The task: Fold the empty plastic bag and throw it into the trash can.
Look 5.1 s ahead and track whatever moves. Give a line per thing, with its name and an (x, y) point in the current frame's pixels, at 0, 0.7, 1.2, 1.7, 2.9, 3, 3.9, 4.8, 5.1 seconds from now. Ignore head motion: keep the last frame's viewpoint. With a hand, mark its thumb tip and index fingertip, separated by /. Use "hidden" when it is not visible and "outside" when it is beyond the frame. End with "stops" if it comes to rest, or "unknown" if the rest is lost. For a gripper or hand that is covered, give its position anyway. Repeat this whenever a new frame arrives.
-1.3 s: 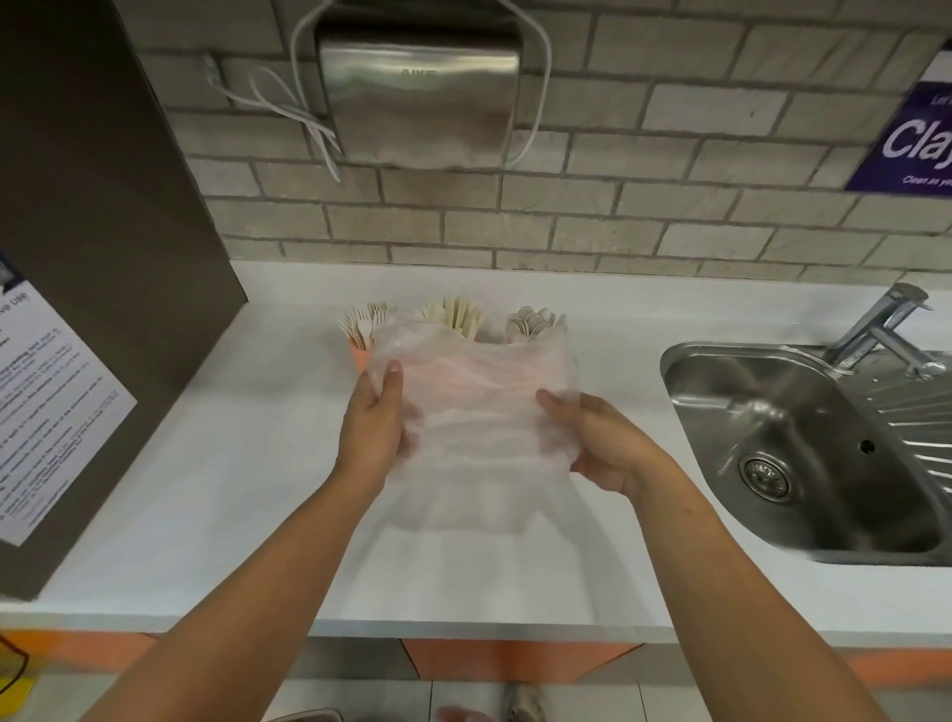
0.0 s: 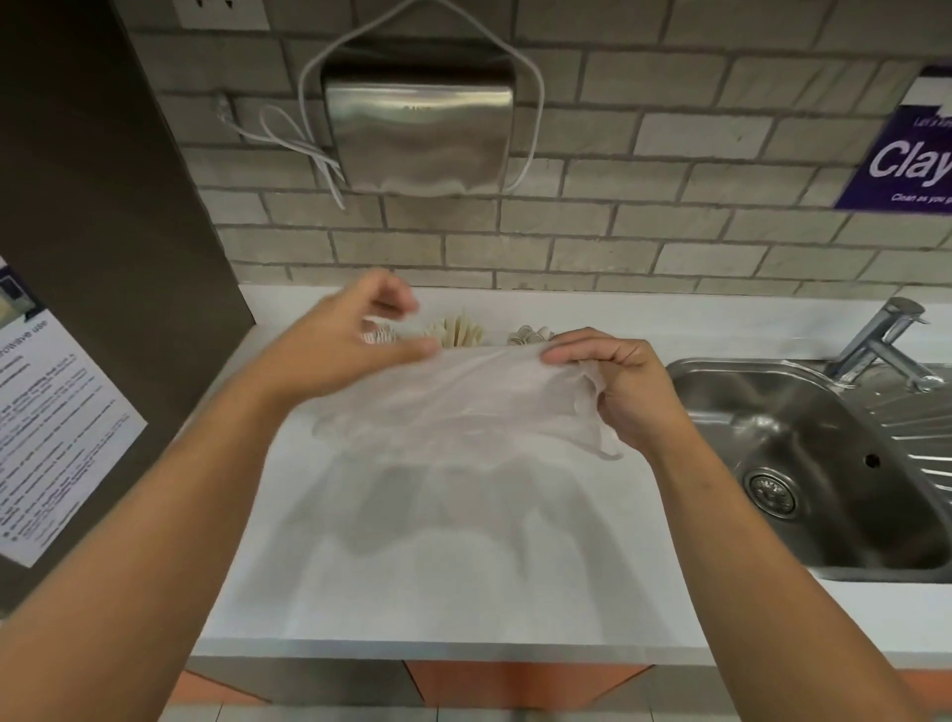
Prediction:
translucent white plastic bag: (469, 402) (488, 421) (460, 422) (503, 377) (505, 400) (503, 435) (493, 435) (458, 438) (447, 455)
left hand: (432, 339)/(416, 315) (480, 370)/(450, 381) (407, 403)/(396, 415) (475, 397)/(483, 399) (475, 383)/(490, 367) (466, 384)/(477, 380) (481, 373)/(495, 359) (433, 443)/(428, 472) (423, 456)/(426, 472)
right hand: (581, 378)/(549, 364) (466, 403)/(473, 424) (559, 387)/(590, 415) (528, 370)/(490, 377) (515, 390)/(509, 370) (523, 401)/(516, 383) (540, 392)/(523, 408) (483, 438)/(467, 442) (459, 479)/(456, 474)

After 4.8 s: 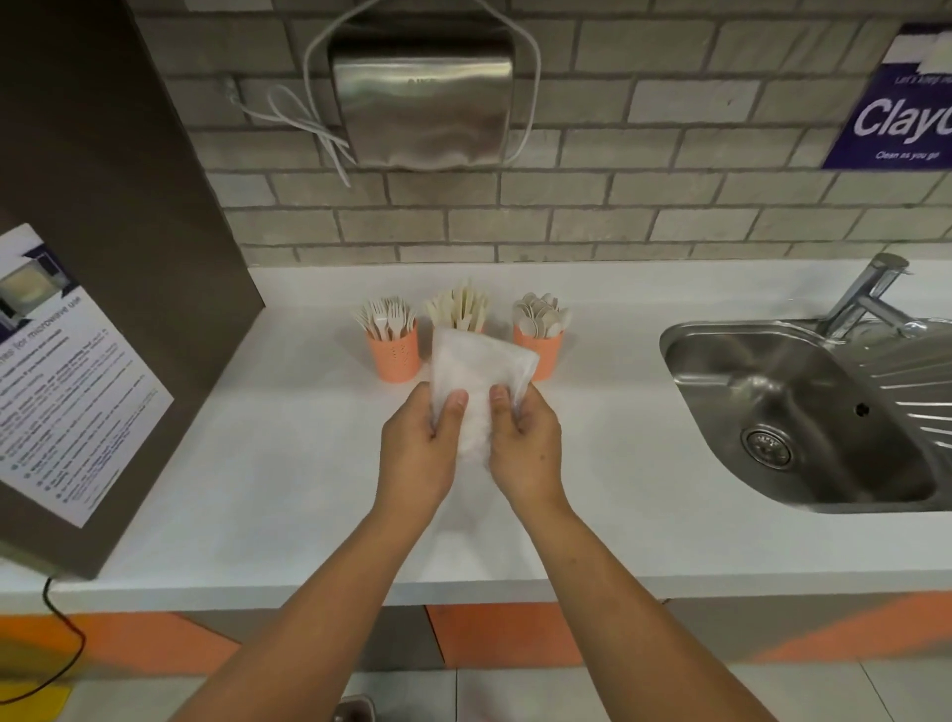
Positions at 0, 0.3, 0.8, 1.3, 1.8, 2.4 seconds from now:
translucent white plastic bag: (478, 384) (467, 402) (413, 501) (236, 674) outside outside
left hand: (456, 388)/(451, 416) (446, 401)/(449, 418) (381, 523)/(385, 505) (184, 710)/(202, 680) outside outside
right hand: (501, 383)/(486, 388) (480, 424)/(476, 421) (439, 518)/(438, 509) (264, 702)/(266, 686) outside outside

